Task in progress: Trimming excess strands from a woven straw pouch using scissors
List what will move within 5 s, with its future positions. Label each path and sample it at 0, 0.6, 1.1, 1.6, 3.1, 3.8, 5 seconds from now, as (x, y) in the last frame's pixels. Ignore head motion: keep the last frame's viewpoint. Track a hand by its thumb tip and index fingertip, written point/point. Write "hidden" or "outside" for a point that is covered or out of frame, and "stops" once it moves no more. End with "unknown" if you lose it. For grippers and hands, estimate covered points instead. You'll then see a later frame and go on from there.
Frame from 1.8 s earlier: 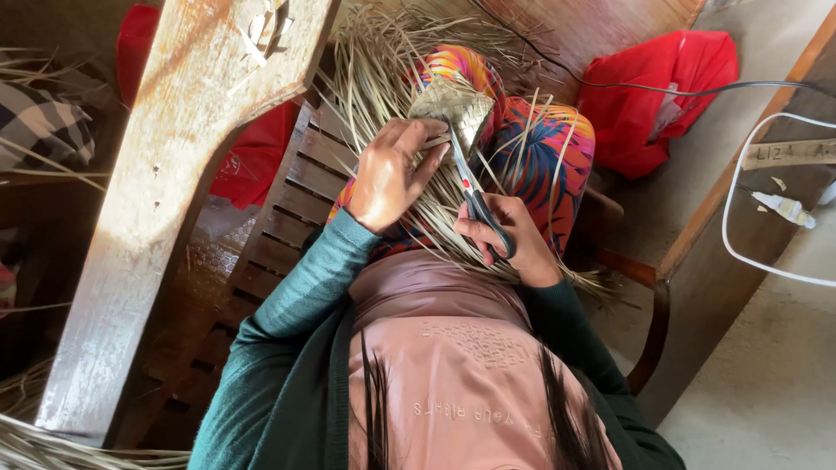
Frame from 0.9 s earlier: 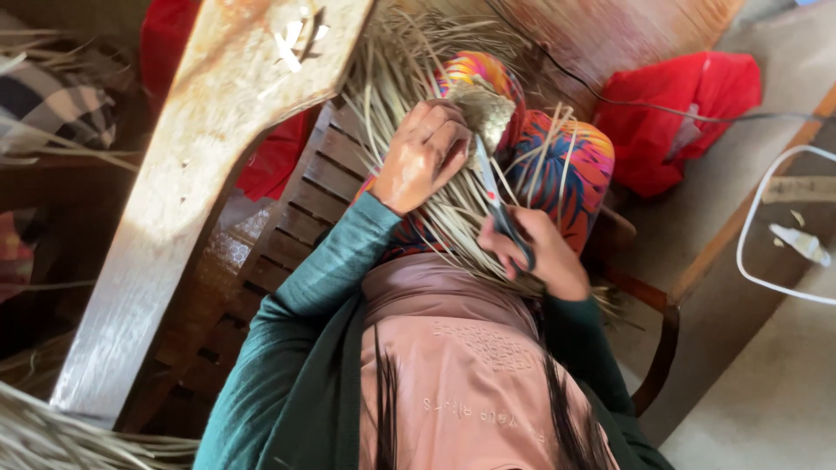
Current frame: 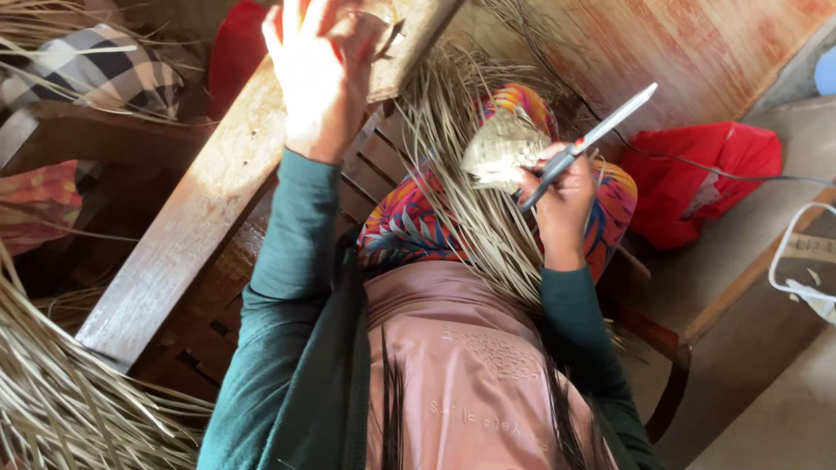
woven straw pouch: (504, 153) (507, 154) (508, 158) (533, 153) (507, 173) (496, 172) (496, 157)
gray-handled scissors: (579, 146) (572, 151) (567, 152) (627, 144) (581, 152) (559, 156) (533, 219)
left hand: (372, 34)/(375, 36) (381, 52)/(363, 36) (461, 119)/(478, 115) (503, 175)/(519, 164) (498, 195)/(496, 186) (485, 196)/(481, 185) (496, 195)/(502, 148)
right hand: (519, 173)/(547, 157) (515, 176)/(545, 162) (522, 185)/(544, 155) (544, 180)/(577, 147) (515, 179)/(546, 157) (504, 186)/(531, 166) (581, 249)/(514, 256)

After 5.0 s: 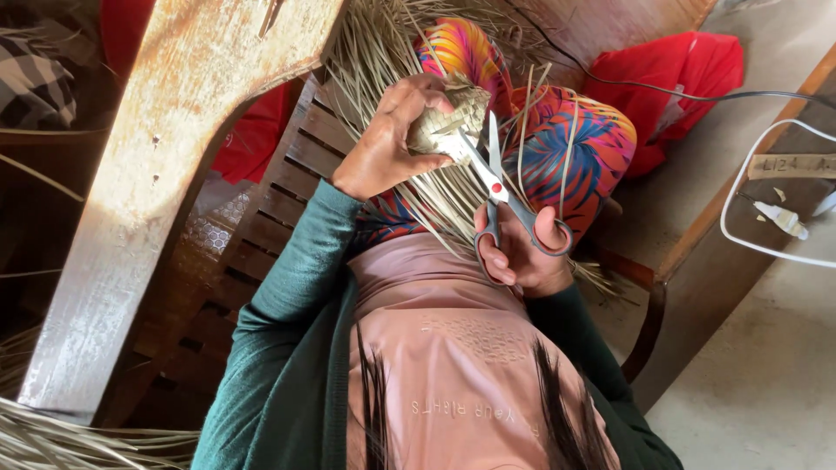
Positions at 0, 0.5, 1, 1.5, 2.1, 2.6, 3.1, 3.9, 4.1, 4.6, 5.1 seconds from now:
woven straw pouch: (447, 123) (457, 126) (466, 123) (462, 123) (443, 126) (443, 124) (442, 124) (448, 121) (448, 123) (439, 141) (442, 138)
gray-handled scissors: (496, 188) (489, 186) (503, 183) (486, 195) (477, 199) (469, 200) (469, 198) (502, 200) (543, 132) (501, 141) (496, 160)
left hand: (453, 165)/(452, 113) (467, 161)/(461, 129) (477, 153)/(482, 133) (452, 157)/(462, 153) (432, 161)/(438, 156) (432, 158)/(438, 154) (429, 163)/(439, 154) (427, 160)/(436, 150) (423, 165)/(435, 153) outside (348, 82)/(343, 93)
right hand: (550, 216)/(482, 230) (512, 225)/(473, 219) (538, 217)/(483, 220) (500, 238)/(481, 228) (487, 246)/(483, 233) (467, 249)/(469, 229) (467, 244)/(470, 231) (490, 251)/(498, 218) (479, 175)/(506, 147) (452, 179)/(476, 157) (462, 181)/(484, 169)

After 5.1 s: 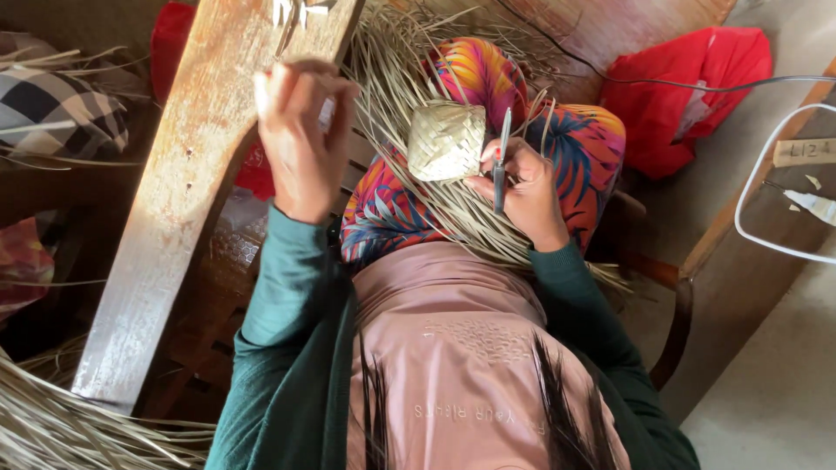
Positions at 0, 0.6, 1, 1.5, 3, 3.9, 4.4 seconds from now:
woven straw pouch: (447, 141) (445, 159) (437, 163) stops
gray-handled scissors: (500, 159) (511, 179) (499, 227) (495, 230) (483, 222) (487, 223) (492, 232)
left hand: (353, 90)/(348, 101) (447, 179)/(431, 168) (433, 184)/(441, 170) (427, 182)/(435, 172) (437, 205)/(439, 203) (438, 206)/(438, 204) (435, 203)/(433, 200)
right hand: (468, 181)/(488, 168) (488, 230)/(501, 201) (509, 279)/(515, 265) (512, 272)/(515, 273) (485, 269)/(498, 257) (489, 271)/(501, 256) (503, 287)/(508, 261)

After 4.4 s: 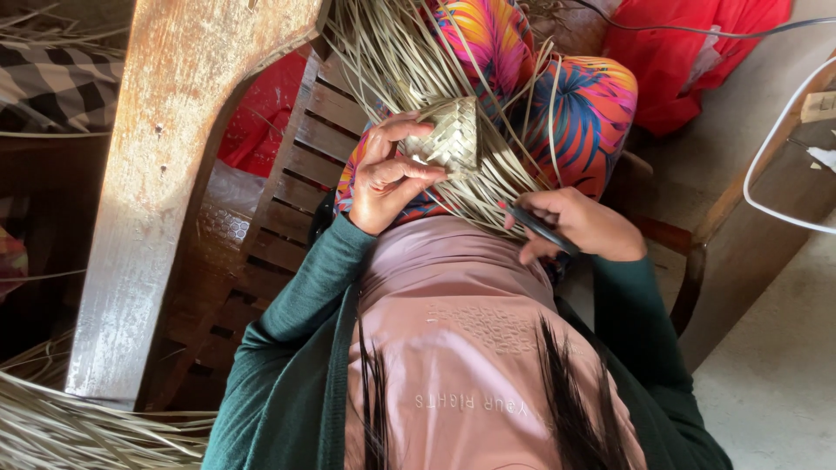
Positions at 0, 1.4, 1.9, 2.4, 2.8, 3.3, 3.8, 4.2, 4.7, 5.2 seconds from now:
gray-handled scissors: (504, 205) (500, 132) (496, 131) (503, 131) (499, 139) (527, 208) (513, 213) (504, 211) (494, 205) (493, 204)
right hand: (517, 263)/(522, 235) (465, 185)/(484, 156) (464, 186)/(482, 155) (467, 183)/(486, 154) (466, 186)/(484, 155) (532, 274)/(552, 246) (526, 271)/(521, 247) (517, 270)/(511, 246) (506, 260)/(516, 241) (498, 259)/(507, 238)

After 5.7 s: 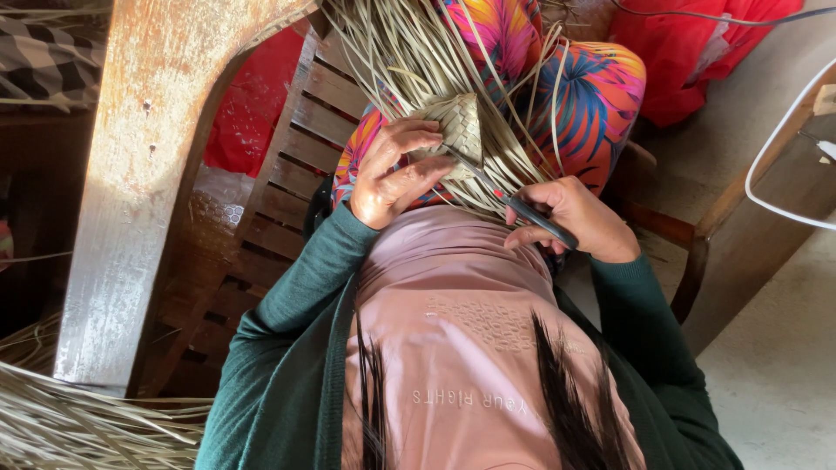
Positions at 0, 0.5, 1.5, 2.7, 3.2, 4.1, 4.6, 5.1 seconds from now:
woven straw pouch: (447, 133) (449, 139) (458, 124) (452, 130) (455, 121) (441, 126) (448, 124) (466, 124)
gray-handled scissors: (499, 193) (568, 184) (533, 86) (521, 94) (524, 84) (504, 88) (513, 86) (546, 69)
right hand: (503, 250)/(516, 230) (558, 236)/(560, 207) (479, 151)/(509, 127) (474, 157)/(494, 137) (476, 151)/(497, 134) (460, 156)/(474, 125) (468, 154)/(491, 127) (493, 146)/(510, 113)

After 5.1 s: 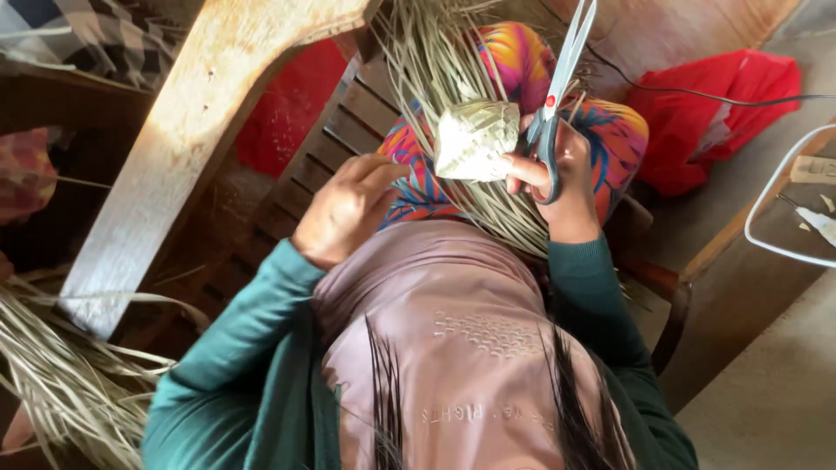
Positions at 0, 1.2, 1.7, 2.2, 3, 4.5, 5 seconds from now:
woven straw pouch: (477, 140) (479, 115) (464, 125) (457, 159) (454, 168) (487, 88) (488, 91)
gray-handled scissors: (550, 102) (568, 89) (566, 123) (519, 125) (516, 129) (508, 161) (504, 153)
left hand: (392, 198)/(406, 176) (487, 167)/(493, 119) (461, 122)/(466, 74) (440, 136)/(458, 115) (445, 182)/(456, 160) (476, 116)/(483, 113) (477, 119)/(482, 115)
right hand: (498, 162)/(516, 136) (510, 139)/(529, 120) (515, 171)/(544, 131) (489, 172)/(499, 149) (474, 181)/(489, 157) (503, 204)/(503, 198) (496, 191)/(506, 196)

